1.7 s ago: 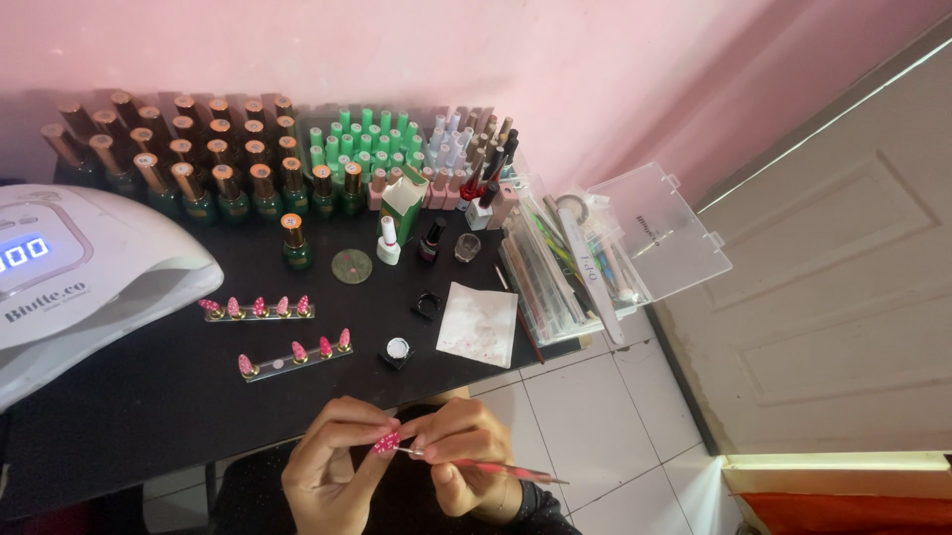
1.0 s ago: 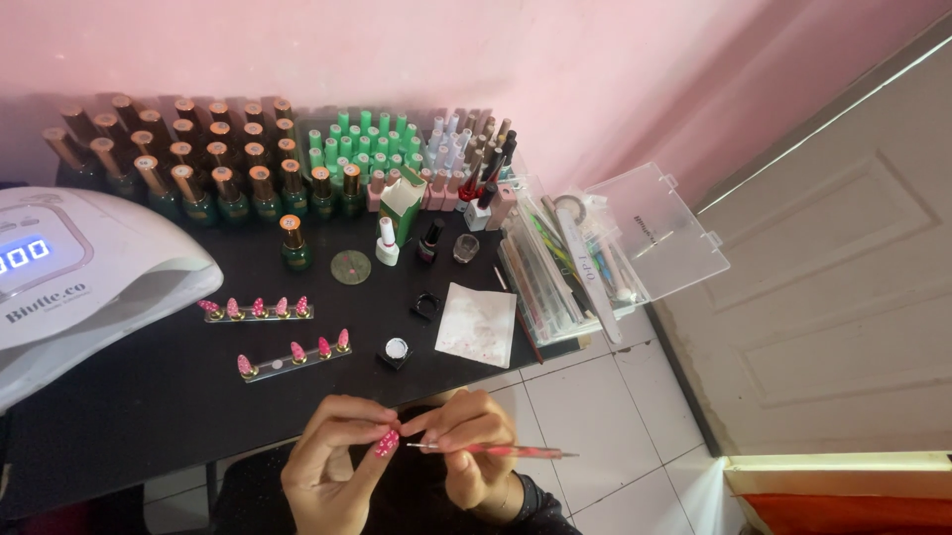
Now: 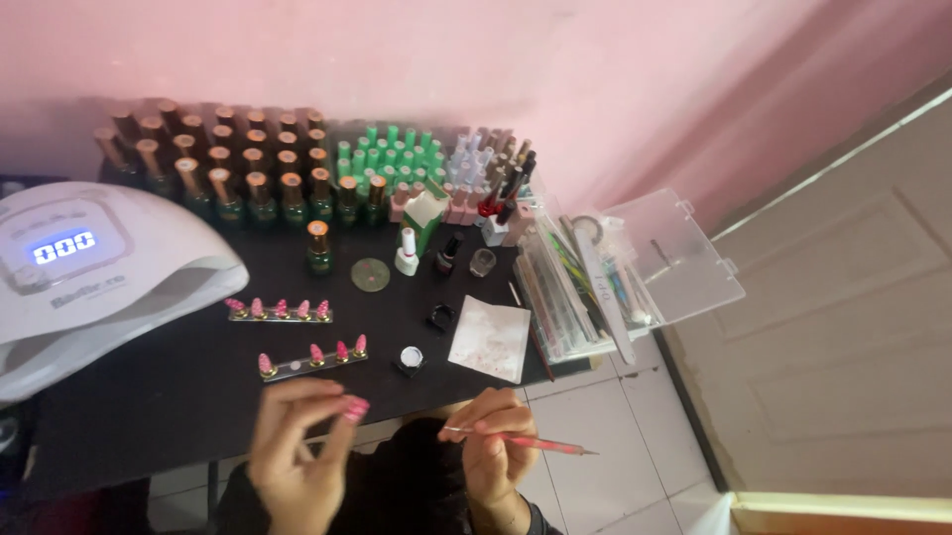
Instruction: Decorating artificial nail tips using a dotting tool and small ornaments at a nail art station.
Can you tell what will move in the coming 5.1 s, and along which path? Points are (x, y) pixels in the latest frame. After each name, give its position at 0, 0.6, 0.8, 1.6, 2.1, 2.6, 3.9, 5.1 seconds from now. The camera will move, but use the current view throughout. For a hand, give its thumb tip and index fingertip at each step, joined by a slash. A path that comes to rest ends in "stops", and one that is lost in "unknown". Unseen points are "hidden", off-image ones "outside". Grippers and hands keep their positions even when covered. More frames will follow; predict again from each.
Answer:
pink dotting tool: (524, 441) (532, 415) (530, 409) (542, 368) (537, 367) (539, 370) (531, 363) (566, 490)
dark pink polka-dot nail tip on a stand: (355, 409) (186, 395) (183, 396) (125, 321) hidden hidden hidden hidden
left hand: (362, 407)/(354, 402) (191, 396)/(189, 406) (188, 404)/(176, 401) (174, 350)/(142, 323) (183, 334)/(139, 322) (189, 329)/(142, 319) (201, 366)/(147, 336) (201, 368)/(143, 339)
right hand: (497, 433)/(476, 431) (505, 402)/(489, 396) (505, 397)/(491, 391) (524, 352)/(510, 354) (512, 349)/(503, 351) (513, 351)/(504, 352) (506, 343)/(493, 344) (534, 469)/(526, 477)

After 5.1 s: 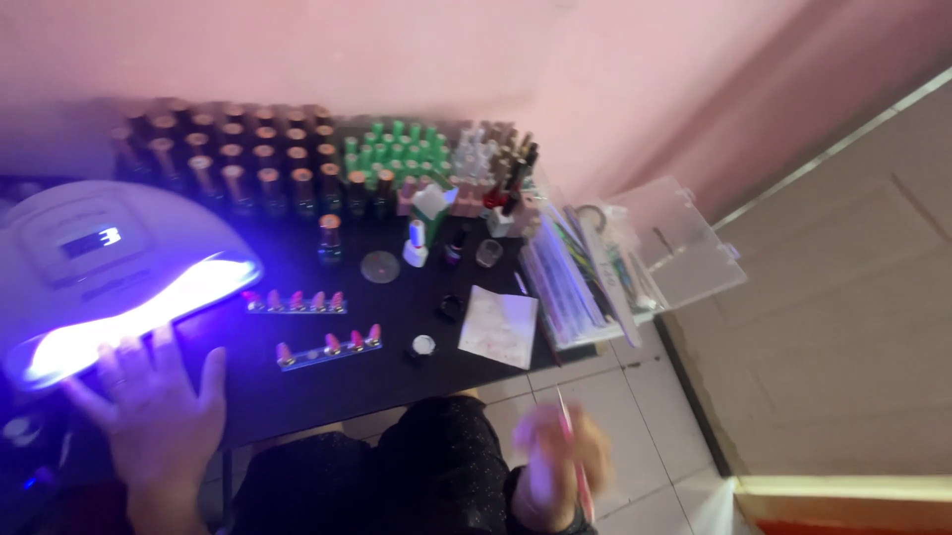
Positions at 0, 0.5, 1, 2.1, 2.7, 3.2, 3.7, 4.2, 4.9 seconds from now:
pink dotting tool: (576, 458) (598, 484) (621, 511) (549, 406) (544, 389) (547, 388) (541, 390) (546, 384) (554, 405)
dark pink polka-dot nail tip on a stand: hidden hidden hidden hidden hidden hidden (290, 370) (304, 344) (309, 345)
left hand: (217, 351)/(159, 324) (221, 351)/(161, 323) (223, 348)/(158, 322) (213, 351)/(153, 324) (212, 334)/(167, 312) (198, 320)/(156, 309) (329, 421)/(307, 378) (352, 396)/(319, 352) (449, 423)/(450, 402)
right hand: (544, 438)/(537, 446) (552, 493)/outside (603, 503)/(593, 481) (540, 369)/(534, 366) (540, 361)/(537, 356) (542, 364)/(536, 364) (542, 363)/(535, 365) (537, 364)/(534, 363) (569, 398)/(542, 375)

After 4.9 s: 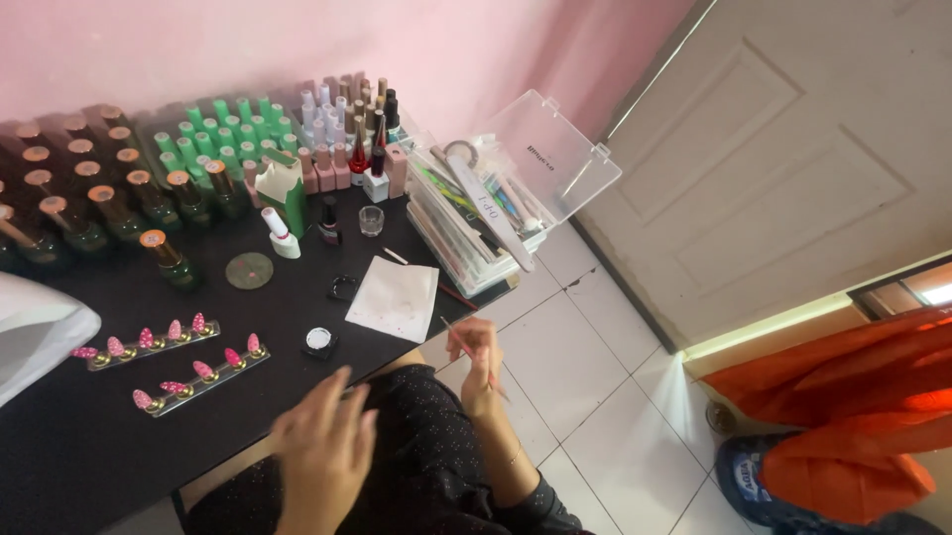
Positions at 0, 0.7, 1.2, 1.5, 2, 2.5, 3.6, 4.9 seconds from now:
pink dotting tool: (473, 357) (460, 361) (462, 366) (454, 370) (444, 388) (434, 390) (463, 358) (482, 356)
left hand: (369, 411)/(363, 391) (421, 381)/(414, 354) (421, 378)/(407, 343) (419, 377)/(405, 339) (418, 377)/(405, 338) (419, 377)/(405, 338) (420, 378)/(406, 338) (256, 399)/(241, 391)
right hand: (484, 346)/(456, 332) (441, 343)/(436, 352) (431, 347)/(429, 337) (425, 356)/(419, 344) (423, 370)/(414, 357) (421, 369)/(413, 364) (445, 344)/(433, 343) (496, 346)/(459, 354)

